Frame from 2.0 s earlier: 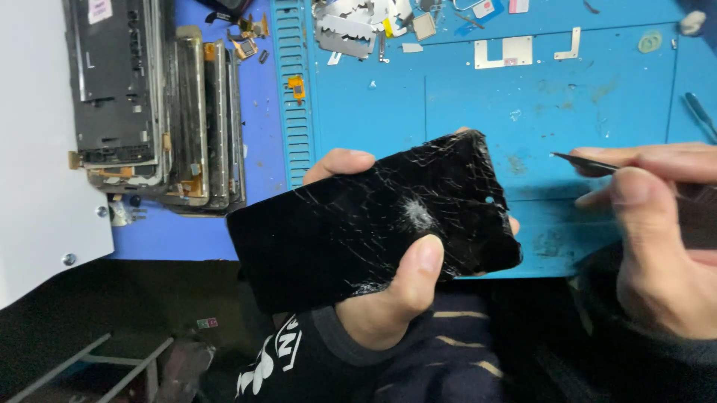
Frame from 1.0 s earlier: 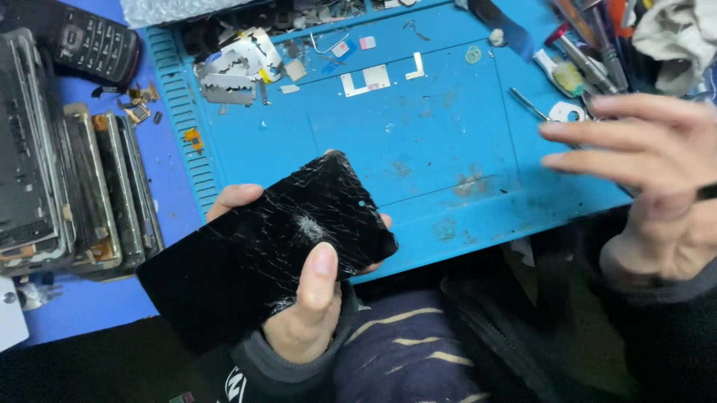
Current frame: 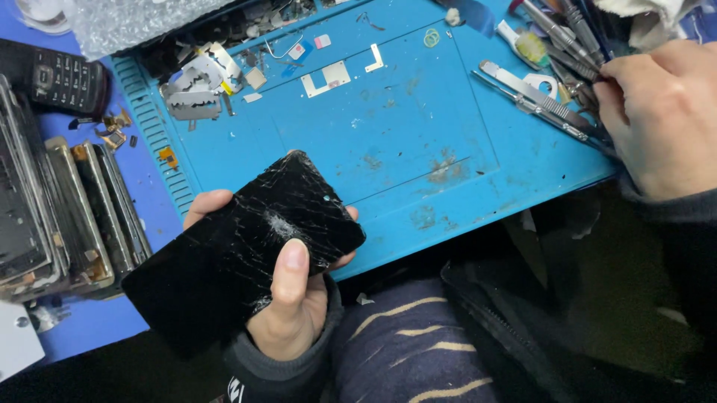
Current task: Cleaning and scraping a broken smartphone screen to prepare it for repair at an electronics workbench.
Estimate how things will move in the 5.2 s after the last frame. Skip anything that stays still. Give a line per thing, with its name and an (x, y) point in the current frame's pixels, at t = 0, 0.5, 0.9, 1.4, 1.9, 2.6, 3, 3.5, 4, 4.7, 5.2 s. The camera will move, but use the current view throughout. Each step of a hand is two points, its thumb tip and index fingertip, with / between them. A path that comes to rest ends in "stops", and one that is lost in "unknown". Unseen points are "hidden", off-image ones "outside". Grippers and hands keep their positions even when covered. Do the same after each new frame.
cracked black smartphone screen: (244, 255) (251, 260) (258, 263) (257, 268) (246, 255) (232, 242) (237, 247) (233, 243) (244, 247) (231, 250) (236, 253)
metal scalpel with ribbed handle: (577, 60) (584, 69) (629, 68) (579, 114) (553, 102) (540, 83) (558, 95) (530, 83) (531, 87) (574, 78) (449, 41)
small white cotton wad: (453, 17) (453, 17) (453, 17) (453, 17) (453, 17) (453, 17) (453, 17) (453, 17) (453, 17) (453, 17) (516, 103)
left hand: (297, 242)/(217, 184) (309, 251)/(234, 186) (317, 249)/(254, 185) (322, 262)/(261, 189) (316, 252)/(252, 192) (302, 241)/(242, 184) (307, 240)/(245, 186) (301, 239)/(242, 183) (307, 240)/(252, 190) (306, 231)/(241, 182) (301, 242)/(235, 181)
right hand: (618, 100)/(621, 89) (622, 97)/(626, 97) (632, 88)/(639, 69) (624, 100)/(600, 74) (524, 102)/(543, 90) (520, 93)/(528, 76) (533, 95)/(538, 79) (503, 83)/(515, 73) (508, 94)/(516, 83) (582, 107)/(585, 89) (441, 42)/(428, 32)

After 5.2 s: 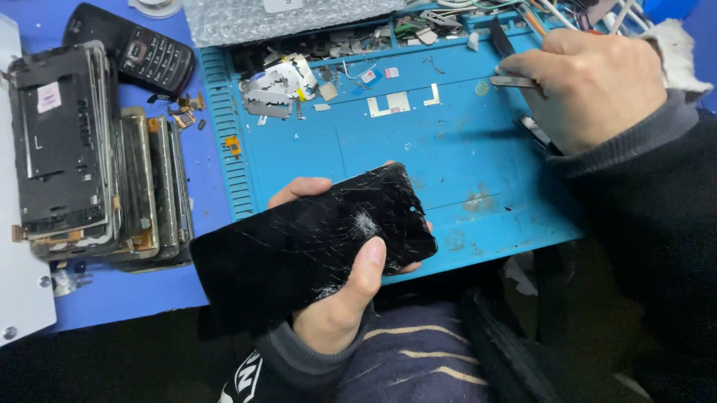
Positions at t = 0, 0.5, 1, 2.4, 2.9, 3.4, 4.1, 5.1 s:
cracked black smartphone screen: (314, 246) (315, 248) (311, 264) (324, 295) (328, 259) (332, 244) (338, 242) (339, 254)
metal scalpel with ribbed handle: (524, 83) (705, 88) outside hidden (520, 168) (503, 181) (485, 177) (485, 183)
small white cotton wad: (567, 161) (610, 237) (647, 301) (588, 268) hidden hidden hidden hidden
left hand: (380, 245)/(321, 176) (382, 249)/(327, 179) (380, 260)/(314, 184) (386, 295)/(330, 220) (388, 263)/(346, 197) (390, 247)/(349, 195) (398, 248)/(355, 194) (405, 259)/(363, 203)
right hand: (519, 82)/(509, 71) (527, 57)/(532, 41) (665, 304)/(676, 308) (621, 271)/(619, 268) (507, 168)/(508, 164) (520, 183)/(517, 184) (498, 174)/(498, 175) (494, 181)/(498, 180)

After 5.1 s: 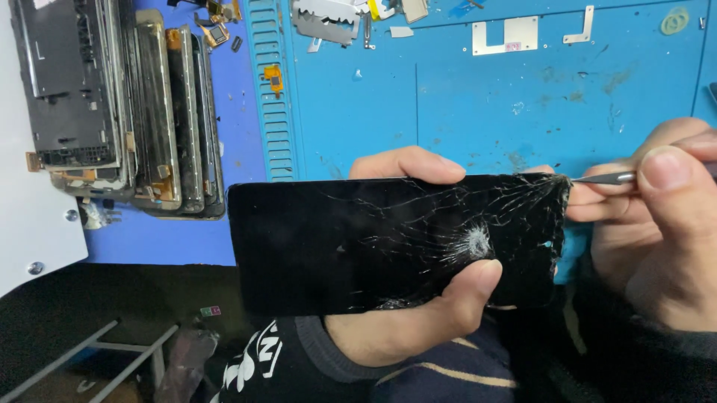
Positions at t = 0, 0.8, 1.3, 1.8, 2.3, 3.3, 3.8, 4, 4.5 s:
cracked black smartphone screen: (398, 245) (400, 239) (397, 236) (397, 228) (390, 231) (392, 265) (398, 240) (397, 237) (395, 257)
metal scalpel with ribbed handle: (639, 176) (698, 163) outside outside (691, 174) (693, 177) (686, 164) (688, 170) (701, 169)
left hand: (491, 278)/(448, 180) (493, 271)/(453, 162) (485, 267)/(440, 164) (482, 256)/(429, 155) (488, 254)/(430, 147) (502, 276)/(434, 198) (489, 275)/(431, 157) (485, 274)/(431, 153) (501, 283)/(433, 183)
right hand: (656, 177)/(665, 177) (660, 143)/(675, 137) (708, 164)/(710, 149) (671, 165)/(679, 167) (648, 150)/(660, 158) (645, 151)/(684, 150) (636, 146)/(660, 159) (638, 159)/(669, 158) (663, 152)/(692, 150)

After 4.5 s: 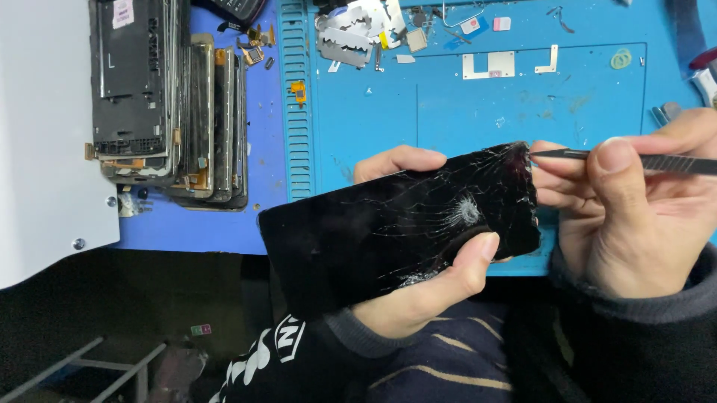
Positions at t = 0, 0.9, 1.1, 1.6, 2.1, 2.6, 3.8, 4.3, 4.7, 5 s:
cracked black smartphone screen: (401, 228) (400, 224) (401, 216) (396, 222) (395, 227) (399, 220) (397, 221) (400, 236) (402, 223) (404, 210)
left hand: (489, 247)/(433, 167) (486, 248)/(432, 159) (478, 244)/(433, 150) (480, 244)/(430, 160) (483, 243)/(429, 161) (476, 249)/(430, 152) (474, 246)/(426, 153) (489, 249)/(436, 173) (482, 256)/(442, 157) (470, 248)/(438, 154)
right hand: (614, 148)/(637, 149) (602, 141)/(627, 159) (597, 145)/(624, 157) (616, 155)/(630, 157) (600, 141)/(630, 147) (591, 148)/(615, 162) (613, 151)/(631, 154) (599, 150)/(631, 159) (594, 151)/(617, 174) (591, 152)/(609, 177)

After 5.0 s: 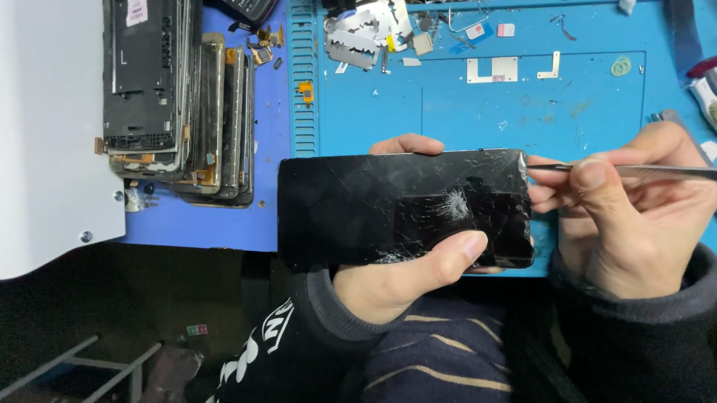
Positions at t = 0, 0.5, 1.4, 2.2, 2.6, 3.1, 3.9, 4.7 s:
cracked black smartphone screen: (406, 209) (403, 218) (401, 240) (406, 211) (404, 218) (403, 228) (422, 262) (406, 206)
metal scalpel with ribbed handle: (636, 170) (645, 168) (641, 170) (638, 173) (636, 172) (650, 166) (649, 157) (645, 174)
left hand: (471, 247)/(439, 154) (482, 249)/(439, 160) (490, 248)/(437, 180) (466, 249)/(441, 150) (477, 252)/(443, 155) (488, 250)/(441, 172) (500, 256)/(457, 206) (470, 245)/(449, 145)
right hand: (589, 155)/(606, 179) (606, 157)/(619, 172) (602, 153)/(628, 162) (593, 168)/(610, 180) (596, 157)/(616, 168) (610, 150)/(625, 167) (612, 148)/(620, 173) (600, 159)/(629, 167)

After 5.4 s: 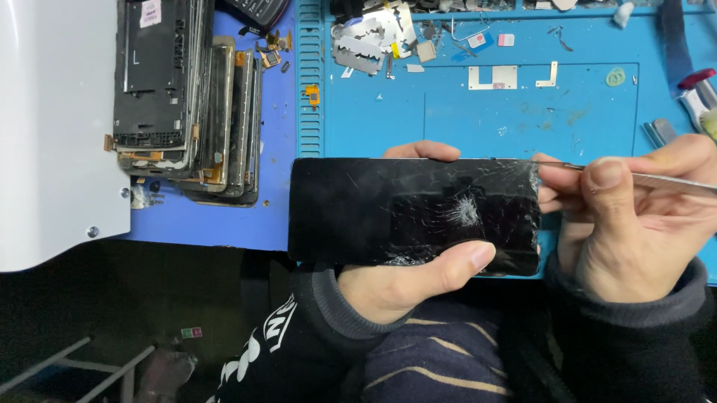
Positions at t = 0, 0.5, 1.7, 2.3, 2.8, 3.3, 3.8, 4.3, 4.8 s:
cracked black smartphone screen: (416, 214) (410, 238) (413, 208) (411, 228) (423, 259) (424, 258) (415, 229) (406, 226) (408, 229)
metal scalpel with ribbed handle: (643, 178) (645, 175) (647, 197) (647, 180) (649, 172) (674, 165) (651, 172) (642, 176) (640, 177)
left hand: (482, 256)/(454, 157) (497, 258)/(453, 185) (478, 253)/(456, 151) (489, 262)/(448, 175) (498, 262)/(461, 206) (503, 272)/(470, 199) (490, 263)/(450, 175) (491, 256)/(447, 177) (495, 257)/(452, 174)
right hand: (606, 163)/(628, 178) (601, 156)/(614, 183) (601, 167)/(587, 178) (614, 168)/(626, 181) (615, 165)/(615, 191) (633, 156)/(630, 175) (611, 161)/(616, 187) (594, 162)/(612, 186) (588, 161)/(611, 185)

